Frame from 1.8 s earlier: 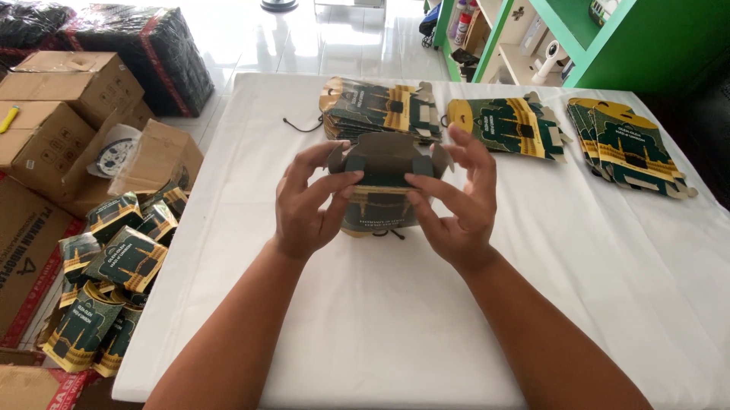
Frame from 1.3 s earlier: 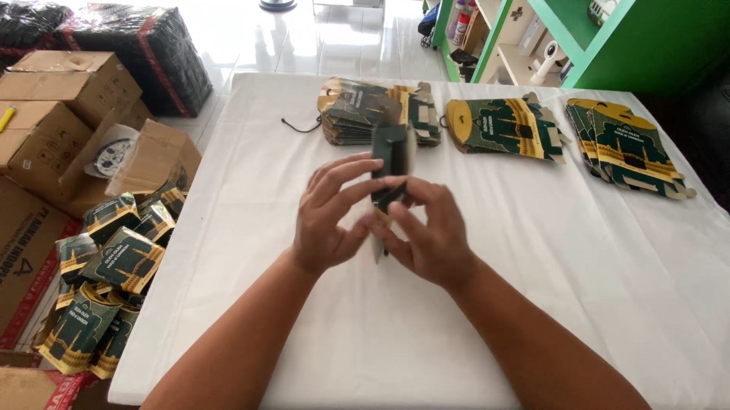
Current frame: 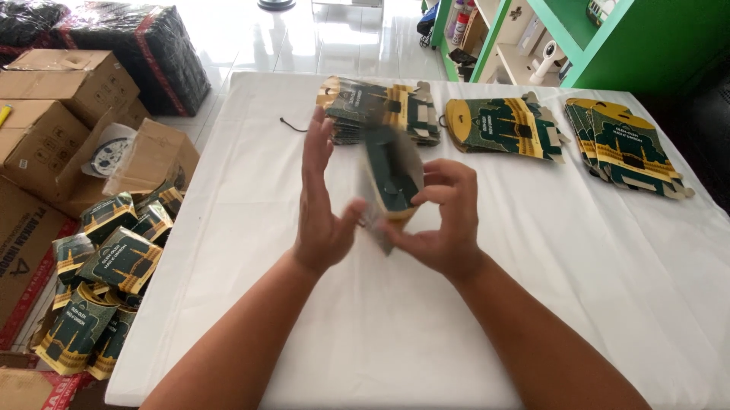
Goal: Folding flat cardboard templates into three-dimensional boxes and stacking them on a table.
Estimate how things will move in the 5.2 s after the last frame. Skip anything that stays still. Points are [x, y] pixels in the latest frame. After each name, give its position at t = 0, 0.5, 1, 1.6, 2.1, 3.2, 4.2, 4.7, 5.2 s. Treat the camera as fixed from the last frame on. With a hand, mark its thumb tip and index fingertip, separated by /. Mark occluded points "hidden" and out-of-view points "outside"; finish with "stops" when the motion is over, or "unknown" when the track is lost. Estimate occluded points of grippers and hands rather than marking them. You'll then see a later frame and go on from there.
green and gold cardboard gift box: [390, 184] [411, 163] [392, 167] [382, 167] [391, 167] [401, 185] [383, 181] [383, 190] [369, 179]
left hand: [358, 211]/[318, 123] [386, 211]/[398, 185] [395, 215]/[384, 179] [381, 207]/[383, 199] [384, 201]/[365, 182] [383, 203]/[365, 204] [374, 197]/[382, 180] [395, 212]/[397, 187] [377, 192]/[374, 185]
right hand: [378, 218]/[411, 202] [413, 182]/[403, 174] [396, 203]/[401, 200] [392, 205]/[391, 200] [397, 209]/[380, 198] [399, 182]/[404, 188] [403, 193]/[394, 170] [397, 191]/[402, 188] [392, 199]/[395, 173]

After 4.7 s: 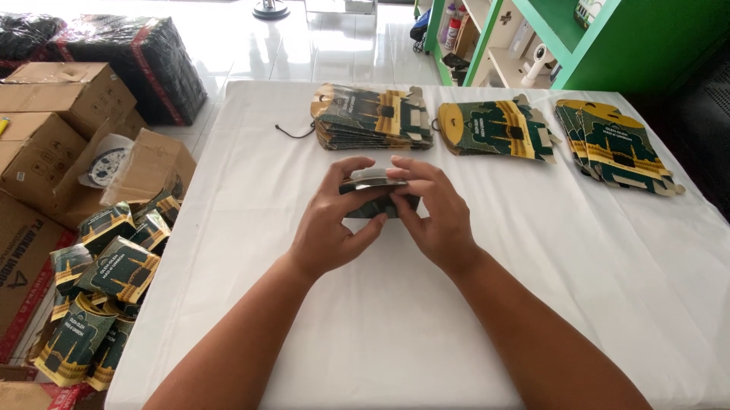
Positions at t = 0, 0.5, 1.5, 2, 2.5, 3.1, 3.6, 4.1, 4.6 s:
green and gold cardboard gift box: [375, 194] [361, 183] [372, 183] [392, 204] [389, 201] [383, 192] [380, 199] [369, 150] [366, 173]
left hand: [388, 214]/[389, 191] [370, 195]/[366, 189] [393, 241]/[365, 169] [404, 256]/[391, 198] [404, 248]/[378, 197] [375, 214]/[363, 162] [357, 224]/[359, 179] [337, 169]/[302, 142] [395, 228]/[342, 132]
right hand: [389, 194]/[394, 191] [384, 202]/[386, 177] [398, 229]/[381, 184] [436, 207]/[405, 177] [395, 209]/[398, 170] [404, 211]/[408, 149] [391, 222]/[394, 184] [405, 178]/[440, 133] [397, 190]/[403, 139]

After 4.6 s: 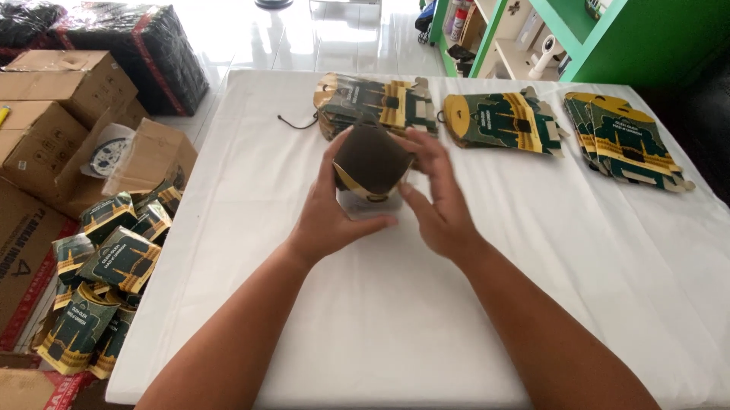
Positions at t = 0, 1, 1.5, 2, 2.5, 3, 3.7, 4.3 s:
green and gold cardboard gift box: [371, 166] [378, 182] [373, 181] [374, 184] [374, 184] [376, 191] [382, 187] [354, 154]
left hand: [399, 224]/[346, 124] [401, 212]/[360, 143] [371, 182]/[359, 145] [367, 187]/[352, 165] [367, 184]/[318, 119] [374, 194]/[354, 189] [380, 188]/[380, 169] [338, 201]/[317, 166]
right hand: [402, 184]/[409, 132] [418, 206]/[401, 170] [405, 184]/[399, 151] [402, 186]/[412, 157] [400, 187]/[421, 140] [393, 198]/[411, 187] [404, 185]/[419, 162] [389, 218]/[388, 187]

